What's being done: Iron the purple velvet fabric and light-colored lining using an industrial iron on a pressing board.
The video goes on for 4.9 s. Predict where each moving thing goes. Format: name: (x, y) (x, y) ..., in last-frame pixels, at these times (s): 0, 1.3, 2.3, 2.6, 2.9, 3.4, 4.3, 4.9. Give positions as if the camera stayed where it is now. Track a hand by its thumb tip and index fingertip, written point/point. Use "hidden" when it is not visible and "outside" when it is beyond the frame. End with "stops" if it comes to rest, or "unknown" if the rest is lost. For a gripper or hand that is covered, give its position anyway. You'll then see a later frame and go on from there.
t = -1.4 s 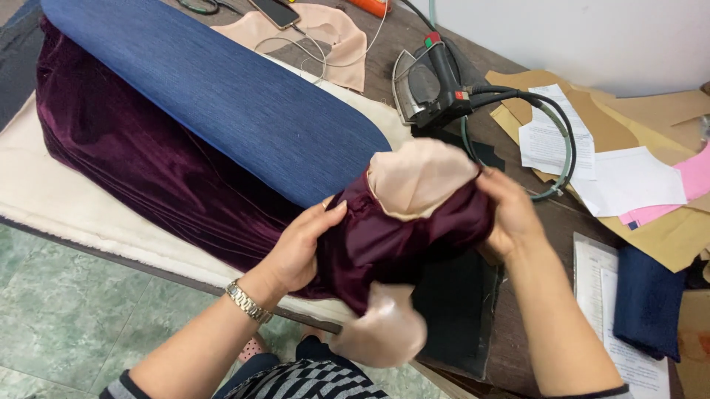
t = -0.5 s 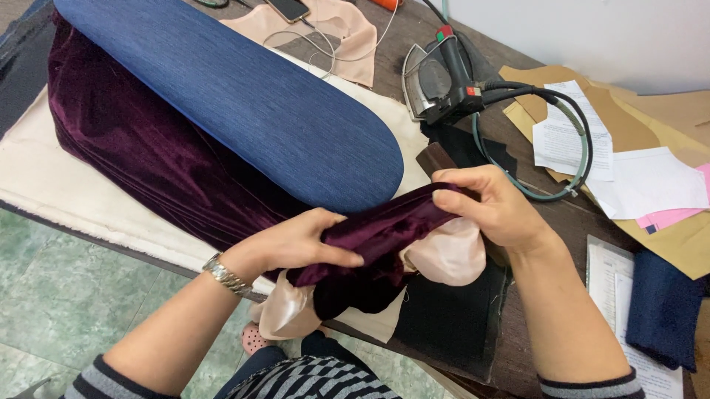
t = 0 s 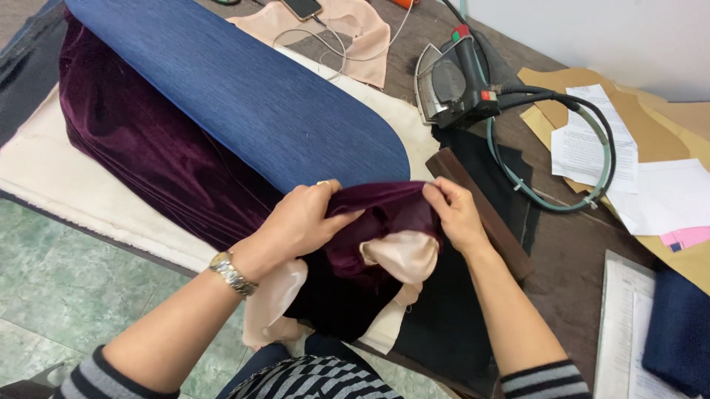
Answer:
purple velvet garment with pale satin parts: (246, 199) (253, 196) (257, 198) (259, 195) (257, 198) (251, 196) (230, 189) (238, 178)
industrial steam iron: (456, 82) (456, 82) (456, 82) (456, 82) (456, 89) (474, 91) (442, 210) (572, 155)
left hand: (359, 216)/(342, 210) (361, 223)/(361, 178) (368, 213)/(382, 177) (380, 229)/(394, 190) (378, 242)/(402, 198) (357, 212)/(361, 196) (324, 207)/(345, 189) (331, 217)/(352, 193)
right hand: (426, 185)/(423, 199) (426, 205)/(423, 206) (396, 222)/(397, 195) (495, 114)/(491, 101) (469, 67)/(475, 71) (473, 47)/(486, 73) (419, 250)/(448, 232) (576, 104)/(621, 144)

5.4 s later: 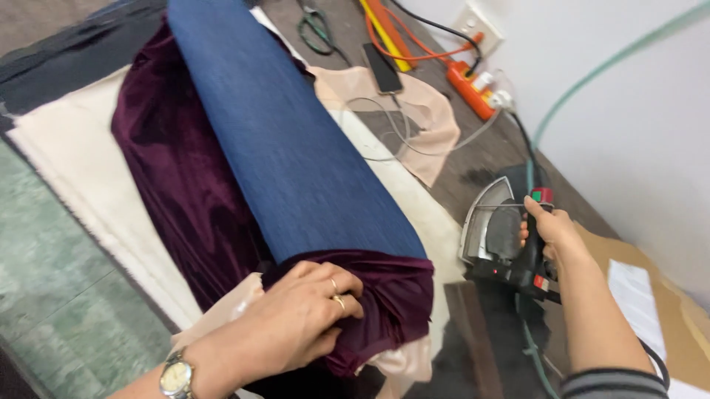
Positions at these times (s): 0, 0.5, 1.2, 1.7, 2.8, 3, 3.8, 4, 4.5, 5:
purple velvet garment with pale satin parts: (246, 246) (250, 251) (219, 266) (204, 274) (184, 268) (191, 275) (180, 299) (181, 298) (184, 288) (187, 293)
industrial steam iron: (508, 238) (508, 221) stops
left hand: (337, 333)/(359, 318) (371, 296)/(379, 274) (305, 328)/(316, 293) (217, 274)/(209, 244) (254, 316)/(294, 331) (267, 339)/(302, 335) (310, 392)/(331, 378) (316, 397)/(336, 397) (316, 393)/(333, 387) (315, 392)/(331, 388)
right hand: (524, 197)/(527, 217) (480, 220)/(476, 206) (462, 298)/(464, 294) (368, 281)/(378, 250) outside/(311, 337) (367, 380)/(363, 371) outside/(383, 372) outside/(373, 379) outside/(375, 367) outside/(374, 372)

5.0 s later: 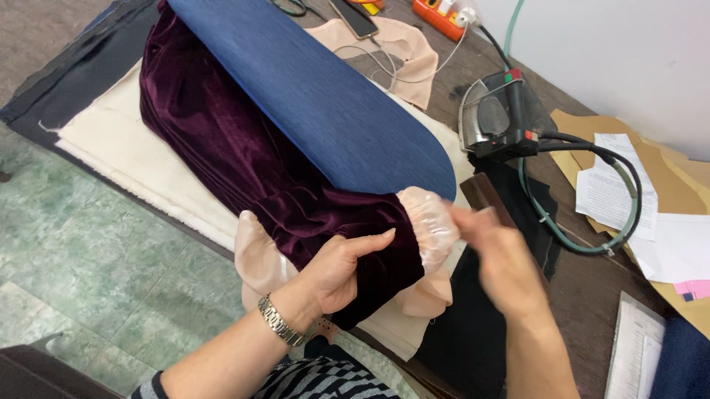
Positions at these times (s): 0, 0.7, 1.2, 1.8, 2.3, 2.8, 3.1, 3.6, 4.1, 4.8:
purple velvet garment with pale satin parts: (277, 194) (267, 193) (269, 194) (266, 189) (276, 196) (278, 196) (311, 204) (341, 216) (332, 244) (311, 200)
left hand: (395, 234)/(403, 239) (362, 233)/(374, 231) (350, 226)/(368, 226) (423, 328)/(413, 278) (335, 266)/(291, 229) (382, 197)/(352, 179) (413, 252)/(406, 244) (356, 149)/(346, 150) (449, 338)/(494, 293) (396, 193)/(392, 188)
right hand: (476, 212)/(433, 210) (531, 157)/(471, 172) (492, 168)/(441, 187) (295, 260)/(274, 213) (365, 166)/(350, 170) (484, 164)/(482, 166) (480, 168)/(474, 176) (411, 241)/(394, 227) (500, 289)/(501, 282) (452, 180)/(453, 172)

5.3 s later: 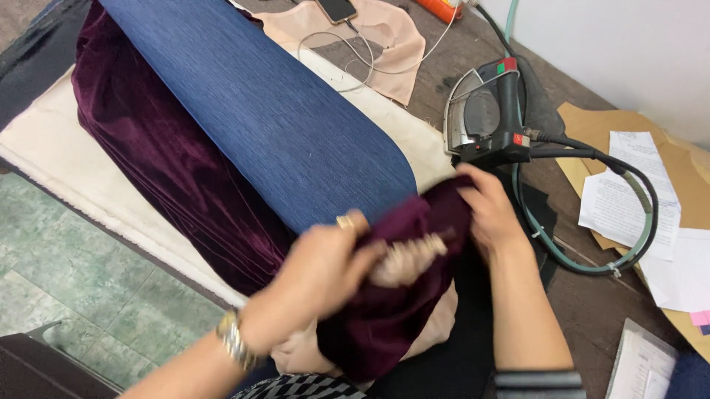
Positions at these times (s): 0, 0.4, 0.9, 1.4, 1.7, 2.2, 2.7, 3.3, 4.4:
purple velvet garment with pale satin parts: (255, 233) (249, 212) (247, 216) (261, 219) (264, 212) (267, 211) (271, 214) (269, 209) (267, 216)
left hand: (382, 251)/(366, 242) (337, 235)/(330, 222) (335, 233)/(332, 207) (369, 214)/(384, 210) (372, 211)/(384, 203) (385, 222)/(388, 201) (385, 228)/(388, 191) (383, 229)/(389, 189) (378, 210)/(386, 192)
right hand: (454, 194)/(447, 179) (420, 172)/(418, 164) (412, 169)/(408, 162) (415, 170)/(406, 163) (387, 258)/(403, 248) (407, 242)/(408, 247) (426, 210)/(422, 195) (425, 173)/(408, 156) (410, 167)/(411, 156)

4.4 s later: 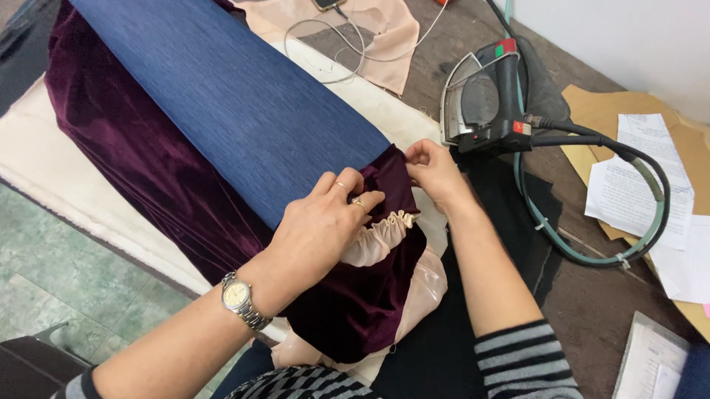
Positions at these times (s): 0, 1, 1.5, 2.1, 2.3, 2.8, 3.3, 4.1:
purple velvet garment with pale satin parts: (250, 227) (253, 225) (253, 225) (252, 225) (254, 226) (254, 228) (248, 220) (231, 208)
left hand: (364, 220)/(372, 200) (364, 213)/(385, 205) (367, 223)/(386, 217) (366, 234)/(394, 228) (367, 240)/(400, 230) (378, 248)/(404, 231) (366, 227)/(376, 211) (360, 241)/(367, 225)
right hand: (402, 169)/(403, 157) (422, 215)/(422, 216) (407, 223)/(405, 219) (427, 215)/(425, 216) (429, 215)/(424, 219) (446, 209)/(427, 203) (424, 232)/(400, 222) (406, 243)/(382, 235)

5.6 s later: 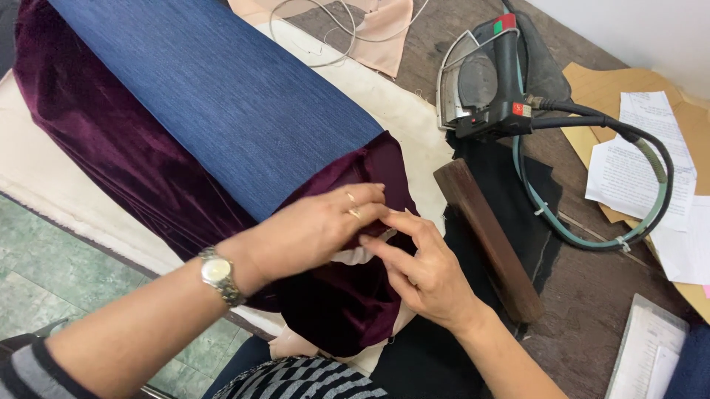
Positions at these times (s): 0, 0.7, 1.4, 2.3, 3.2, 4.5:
purple velvet garment with pale satin parts: (235, 218) (232, 215) (234, 216) (239, 218) (230, 232) (229, 236)
industrial steam iron: (484, 81) (484, 81) (484, 81) (484, 81) (478, 86) (484, 234)
left hand: (356, 235)/(385, 211) (362, 235)/(384, 214) (358, 235)/(384, 220) (356, 229)/(394, 218) (364, 270)/(402, 227) (352, 237)/(354, 204)
right hand: (390, 254)/(364, 238) (372, 243)/(375, 245) (372, 248)/(373, 260) (407, 229)/(408, 246) (506, 41)/(511, 55) (507, 202)/(548, 234)

